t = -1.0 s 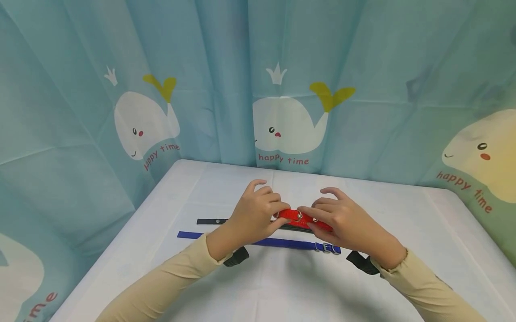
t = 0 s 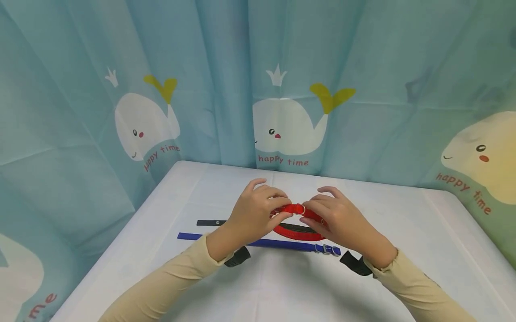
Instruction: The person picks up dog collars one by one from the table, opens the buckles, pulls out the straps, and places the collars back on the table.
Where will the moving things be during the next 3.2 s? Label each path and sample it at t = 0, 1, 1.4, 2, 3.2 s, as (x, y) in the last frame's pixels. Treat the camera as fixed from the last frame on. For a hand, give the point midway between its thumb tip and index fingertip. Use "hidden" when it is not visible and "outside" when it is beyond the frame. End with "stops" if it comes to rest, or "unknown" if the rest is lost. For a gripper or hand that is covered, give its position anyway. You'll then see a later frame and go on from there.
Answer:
red dog collar: (298, 224) (297, 243) (297, 246) (292, 217) (274, 209)
left hand: (291, 212) (297, 232) (300, 238) (251, 223) (225, 205)
right hand: (301, 218) (305, 230) (307, 232) (362, 219) (330, 213)

